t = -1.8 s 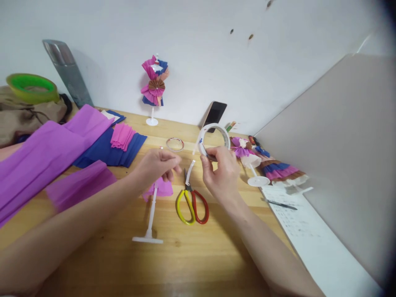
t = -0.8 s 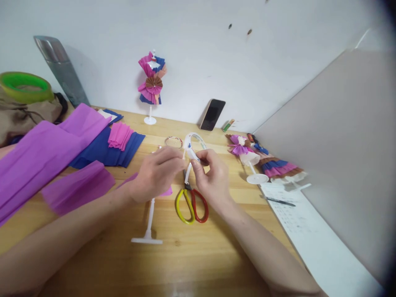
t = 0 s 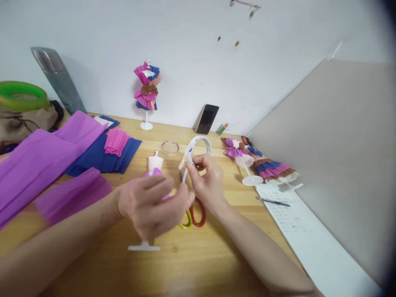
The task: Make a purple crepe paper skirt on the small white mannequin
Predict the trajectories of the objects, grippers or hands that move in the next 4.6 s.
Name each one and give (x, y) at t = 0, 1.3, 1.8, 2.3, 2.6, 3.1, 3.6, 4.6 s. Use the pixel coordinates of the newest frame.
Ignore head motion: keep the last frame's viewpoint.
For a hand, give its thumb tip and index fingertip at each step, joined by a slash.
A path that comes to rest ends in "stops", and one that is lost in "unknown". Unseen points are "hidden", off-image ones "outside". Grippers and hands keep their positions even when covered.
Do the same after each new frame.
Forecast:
white double-sided tape roll: (198, 153) (197, 155) (197, 156) (200, 154) (202, 152) (194, 151) (197, 148) (181, 160)
left hand: (175, 202)/(178, 214) (181, 176)/(172, 173) (176, 176)/(168, 180) (174, 186)/(170, 188) (178, 194)/(174, 194) (186, 188)/(177, 188) (175, 175)/(167, 175) (172, 182)/(163, 178)
right hand: (187, 167)/(188, 171) (181, 173)/(182, 177) (180, 175)/(180, 179) (184, 173)/(183, 177) (187, 170)/(187, 174) (186, 168)/(191, 169) (189, 163)/(194, 163) (184, 161)/(180, 171)

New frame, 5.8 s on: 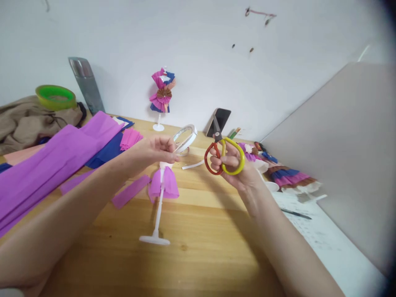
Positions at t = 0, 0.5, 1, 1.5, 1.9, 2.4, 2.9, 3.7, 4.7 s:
white double-sided tape roll: (184, 139) (183, 136) (184, 139) (185, 142) (180, 139) (177, 133) (197, 168) (198, 187) (198, 187)
red and yellow scissors: (222, 151) (208, 173) (205, 171) (203, 173) (199, 173) (203, 183) (203, 199) stops
short piece of tape: hidden hidden hidden hidden hidden hidden hidden (175, 158) (160, 159)
left hand: (177, 164)/(167, 160) (173, 160)/(163, 156) (174, 162)/(166, 159) (176, 164)/(167, 161) (174, 159)/(163, 154) (169, 157)/(159, 153) unknown
right hand: (217, 163)/(215, 149) (222, 178)/(192, 179) (200, 175)/(193, 176) (192, 175)/(190, 176) (190, 180)/(190, 178) (199, 188)/(200, 190) (209, 173)/(194, 174) (176, 165)/(174, 158) (164, 166)/(163, 172)

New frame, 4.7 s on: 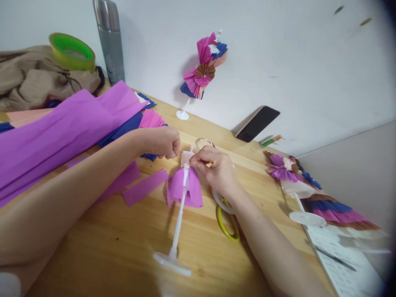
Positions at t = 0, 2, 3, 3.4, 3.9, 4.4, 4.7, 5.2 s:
small white mannequin with purple skirt: (184, 190) (186, 191) (190, 195) (191, 195) (193, 195) (193, 195) (193, 196) (194, 199)
short piece of tape: (186, 155) (189, 166) (191, 171) (191, 171) (193, 171) (193, 172) (194, 174) (195, 176)
left hand: (164, 161)/(169, 162) (170, 171)/(175, 179) (174, 175)/(175, 181) (178, 171)/(183, 175) (173, 175)/(176, 181) (172, 178)/(179, 190) (174, 178)/(179, 191) (176, 180)/(181, 193)
right hand: (189, 165)/(187, 172) (188, 168)/(183, 173) (187, 176)/(191, 179) (189, 175)/(193, 178) (190, 175)/(195, 178) (190, 175)/(194, 179) (191, 178)/(194, 180) (192, 185)/(202, 186)

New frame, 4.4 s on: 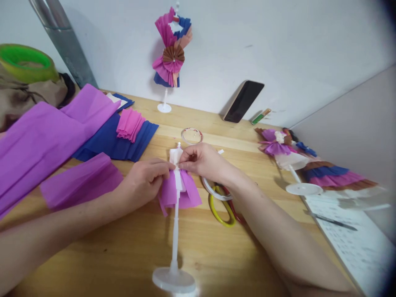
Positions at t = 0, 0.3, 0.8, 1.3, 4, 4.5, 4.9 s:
right hand: (176, 170)/(179, 173) (175, 173)/(179, 174) (175, 180)/(186, 179) (183, 180)/(188, 184) (184, 175)/(183, 179) (186, 177)/(180, 184) (189, 181)/(180, 188)

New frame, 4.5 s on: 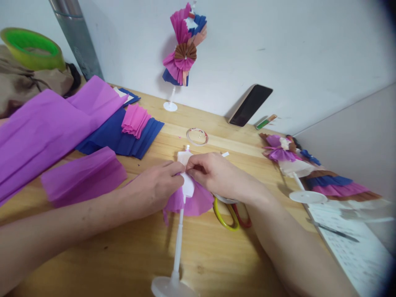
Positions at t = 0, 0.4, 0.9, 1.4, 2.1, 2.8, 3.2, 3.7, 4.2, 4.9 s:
narrow purple crepe paper strip: hidden hidden hidden hidden (126, 201) (129, 190) (127, 189) (162, 199) (177, 188) (179, 188)
left hand: (173, 190)/(173, 197) (175, 190)/(178, 198) (172, 184)/(179, 199) (166, 183)/(167, 193) (155, 176)/(160, 174) (135, 175)/(130, 180) (139, 173)/(137, 174) (170, 175)/(160, 176) (173, 188)/(169, 190) (173, 164)/(168, 181)
right hand: (191, 177)/(185, 184) (195, 181)/(185, 188) (194, 176)/(180, 184) (194, 178)/(180, 186) (194, 180)/(181, 187) (197, 174)/(181, 178) (187, 169)/(180, 173) (171, 174)/(175, 177) (176, 167)/(186, 173) (178, 166)/(184, 167)

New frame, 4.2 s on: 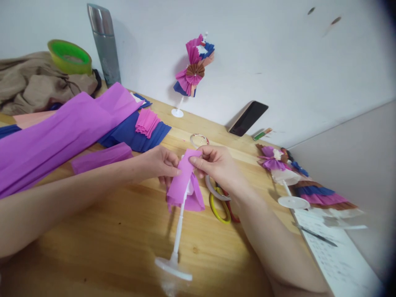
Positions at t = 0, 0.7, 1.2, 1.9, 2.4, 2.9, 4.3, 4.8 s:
narrow purple crepe paper strip: (184, 177) (186, 176) (221, 190) (205, 183) (205, 189) (217, 202) (187, 179) (179, 187)
left hand: (179, 179)/(175, 181) (180, 160)/(175, 174) (176, 172)/(173, 176) (185, 166)/(177, 174) (188, 179)/(194, 180) (188, 174)/(191, 175) (183, 168)/(186, 175) (181, 167)/(184, 174)
right hand: (183, 162)/(190, 168) (185, 161)/(188, 164) (205, 173)/(207, 174) (198, 171)/(201, 173) (199, 166)/(202, 169) (201, 172)/(202, 173) (197, 161)/(201, 166) (191, 208)/(194, 227)

